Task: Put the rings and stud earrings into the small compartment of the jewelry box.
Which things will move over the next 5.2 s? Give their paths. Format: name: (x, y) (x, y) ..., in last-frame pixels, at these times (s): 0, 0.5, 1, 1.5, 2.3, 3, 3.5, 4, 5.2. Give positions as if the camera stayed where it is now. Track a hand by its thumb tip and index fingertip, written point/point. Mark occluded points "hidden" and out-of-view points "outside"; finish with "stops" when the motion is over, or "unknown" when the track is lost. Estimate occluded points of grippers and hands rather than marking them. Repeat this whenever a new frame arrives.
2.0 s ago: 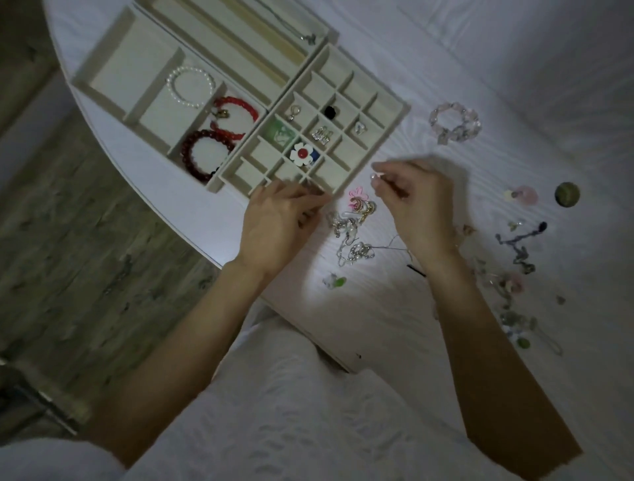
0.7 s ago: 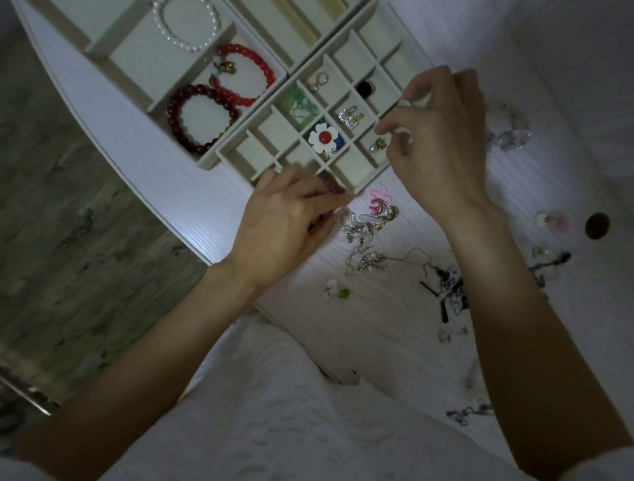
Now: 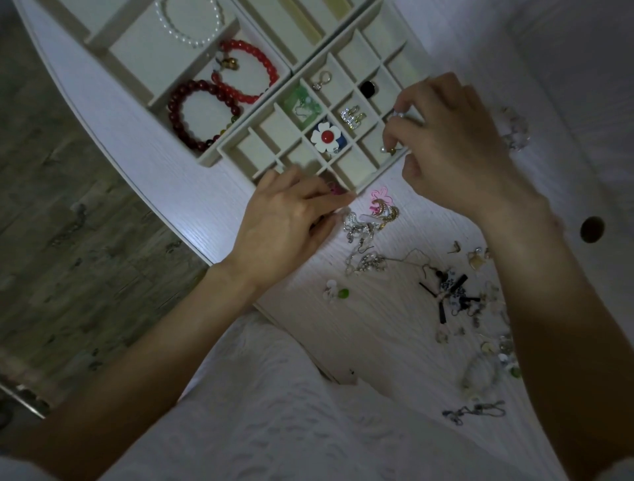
small silver stud earring: (389, 150) (383, 150) (369, 147) (376, 141) (366, 145) (372, 151) (373, 146) (375, 145) (370, 143)
right hand: (422, 152)/(402, 139) (399, 137)/(391, 136) (387, 132)/(388, 134) (378, 147)/(374, 130) (373, 140)/(374, 136) (385, 137)/(388, 140) (383, 131)/(388, 131) (402, 137)/(402, 143) (388, 145)/(379, 146)

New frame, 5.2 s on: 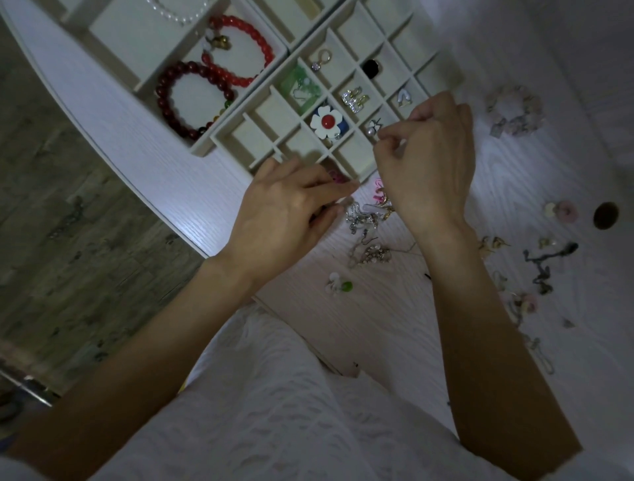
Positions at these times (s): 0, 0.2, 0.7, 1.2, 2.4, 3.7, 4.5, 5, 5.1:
pink flower earring: (380, 190) (380, 190) (380, 190) (380, 184) (459, 203) (458, 216) (354, 204) (330, 178) (330, 178)
left hand: (345, 198)/(353, 179) (343, 198)/(352, 180) (349, 204)/(352, 185) (323, 202)/(345, 181) (452, 225)/(454, 210) (437, 213)/(448, 197) (356, 224)/(359, 196) (284, 178)/(297, 152) (282, 177)/(289, 161)
right hand: (393, 129)/(383, 130) (410, 126)/(397, 117) (392, 239)/(388, 218) (373, 184)/(377, 173) (460, 209)/(453, 203) (457, 224)/(444, 229) (361, 213)/(371, 196) (376, 162)/(370, 151) (367, 177)/(362, 168)

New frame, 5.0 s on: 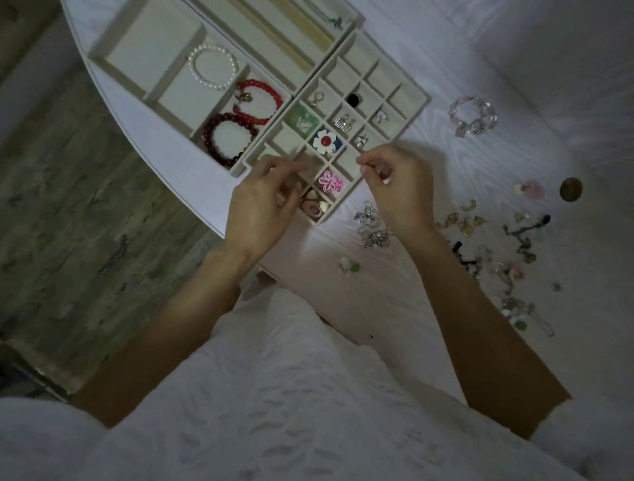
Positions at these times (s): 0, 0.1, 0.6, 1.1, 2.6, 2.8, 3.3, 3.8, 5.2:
left hand: (296, 183)/(304, 165) (295, 184)/(300, 173) (304, 181)/(308, 175) (313, 179)/(314, 174) (325, 170)/(320, 168) (325, 172)/(320, 168) (323, 181)/(322, 181) (314, 191)/(320, 180) (338, 210)/(340, 192)
right hand: (364, 165)/(359, 158) (358, 177)/(355, 172) (327, 183)/(331, 174) (335, 186)/(336, 179) (331, 182)/(341, 165) (337, 180)/(341, 170) (332, 194)/(338, 188) (350, 183)/(346, 175) (478, 246)/(481, 232)

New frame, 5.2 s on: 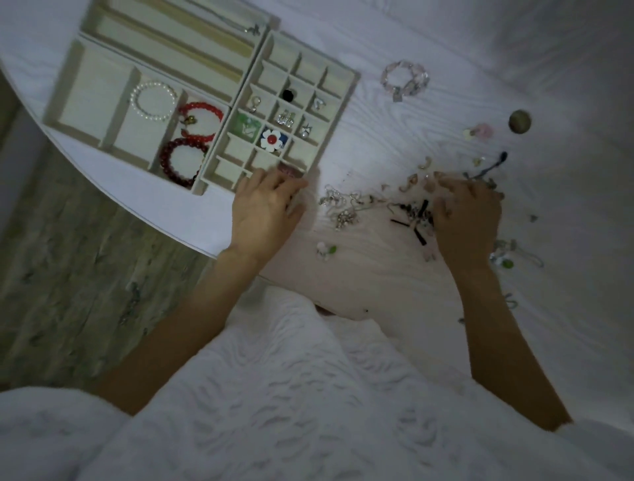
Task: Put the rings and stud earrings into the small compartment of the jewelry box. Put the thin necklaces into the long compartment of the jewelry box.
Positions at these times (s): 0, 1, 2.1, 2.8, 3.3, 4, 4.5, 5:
thin silver necklace: (339, 198) (339, 198) (424, 179) (372, 168) (390, 174) (364, 164) (231, 100) (199, 45)
left hand: (300, 200)/(298, 183) (289, 195)/(296, 183) (384, 175)/(389, 168) (360, 184)/(363, 175) (338, 178)/(348, 167) (321, 157)/(334, 126) (128, 63)/(135, 48) outside
right hand: (441, 198)/(443, 185) (382, 189)/(393, 190) (440, 162)/(439, 154) (403, 163)/(398, 162) (496, 167)/(482, 173) (460, 169)/(455, 167) (288, 107)/(282, 95) (236, 43)/(238, 44)

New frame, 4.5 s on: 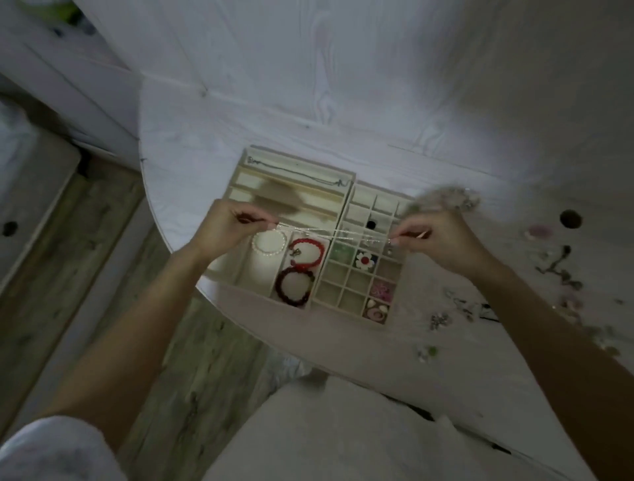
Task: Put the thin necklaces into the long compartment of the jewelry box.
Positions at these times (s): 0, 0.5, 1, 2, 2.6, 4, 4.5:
thin silver necklace: (332, 235) (289, 191) (287, 193) stops
left hand: (273, 227)/(280, 217) (238, 181)/(241, 181) (241, 196)/(242, 188) (233, 190)/(235, 188) (234, 183)/(234, 182) (241, 181)/(240, 182) (241, 184)/(240, 182)
right hand: (392, 242)/(388, 235) (334, 197)/(334, 196) (332, 213)/(330, 211) (336, 207)/(338, 209) (347, 229)/(342, 223) (334, 206)/(328, 207) (339, 220)/(337, 219)

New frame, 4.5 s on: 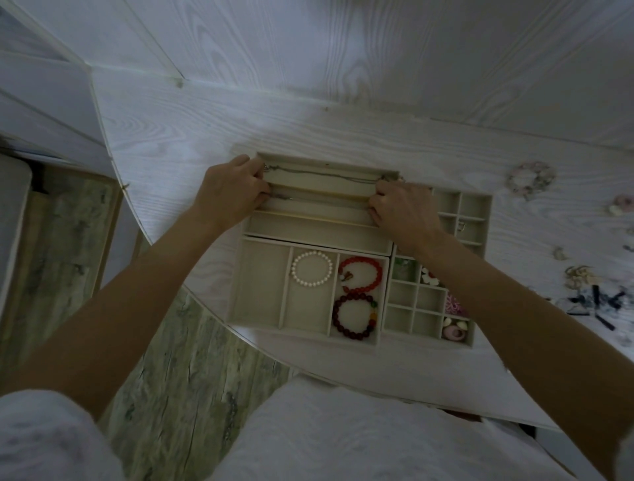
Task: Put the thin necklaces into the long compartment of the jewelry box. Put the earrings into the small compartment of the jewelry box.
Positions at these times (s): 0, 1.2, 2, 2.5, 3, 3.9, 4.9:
black round stud earring: hidden hidden hidden (601, 281) (535, 259) (442, 227) (456, 235)
left hand: (260, 200)/(259, 199) (568, 298)/(566, 276) (558, 315)/(529, 294) (539, 311)/(531, 293) (427, 307)/(424, 288) (386, 286)/(376, 271) (490, 311)/(479, 292)
right hand: (387, 224)/(389, 227) (609, 317)/(618, 298) (587, 276)/(581, 260) (597, 280)/(592, 274) (533, 267)/(527, 254) (441, 220)/(437, 220) (602, 272)/(603, 251)

